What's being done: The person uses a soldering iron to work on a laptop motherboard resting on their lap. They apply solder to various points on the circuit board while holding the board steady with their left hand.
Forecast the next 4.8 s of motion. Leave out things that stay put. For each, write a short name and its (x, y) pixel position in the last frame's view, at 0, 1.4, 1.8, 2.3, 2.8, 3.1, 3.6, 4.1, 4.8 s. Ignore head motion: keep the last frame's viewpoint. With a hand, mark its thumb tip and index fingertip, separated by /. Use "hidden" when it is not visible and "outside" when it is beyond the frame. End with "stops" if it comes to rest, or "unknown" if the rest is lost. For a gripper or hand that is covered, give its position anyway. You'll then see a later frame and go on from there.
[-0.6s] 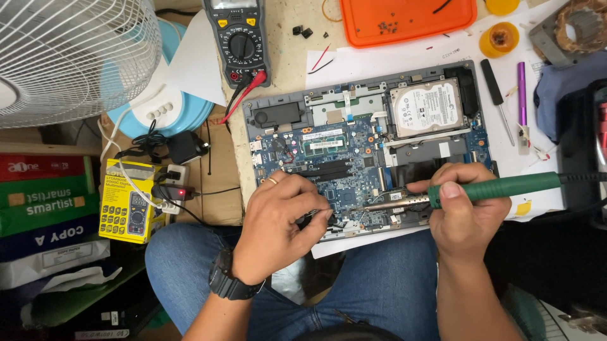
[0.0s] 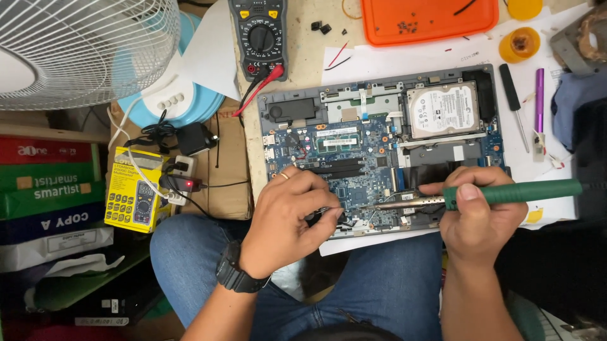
green-handled soldering iron: (474, 195) (470, 193) (472, 194) (474, 194) (475, 169) (468, 168) stops
right hand: (466, 187)/(455, 186) (463, 183)/(454, 183) (463, 184)/(454, 183) (465, 183)/(456, 183) (465, 161)/(452, 165) (454, 159)/(444, 167) stops

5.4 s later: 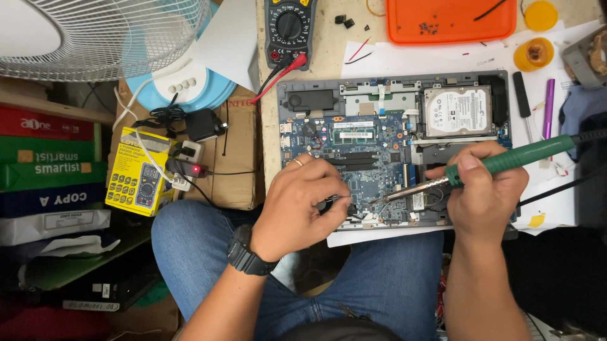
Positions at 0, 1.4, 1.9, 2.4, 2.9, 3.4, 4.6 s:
green-handled soldering iron: (475, 169) (476, 169) (480, 174) (482, 175) (485, 178) (482, 180) (479, 178)
left hand: (346, 196)/(345, 203) (351, 195)/(351, 198) (358, 195)/(356, 197) (355, 190)/(350, 195) (349, 187)/(347, 193) stops
right hand: (465, 159)/(454, 167) (464, 157)/(452, 166) (467, 163)/(454, 170) (466, 166)/(454, 174) (466, 169)/(455, 173) (474, 173)/(463, 173) (467, 169)/(457, 173)

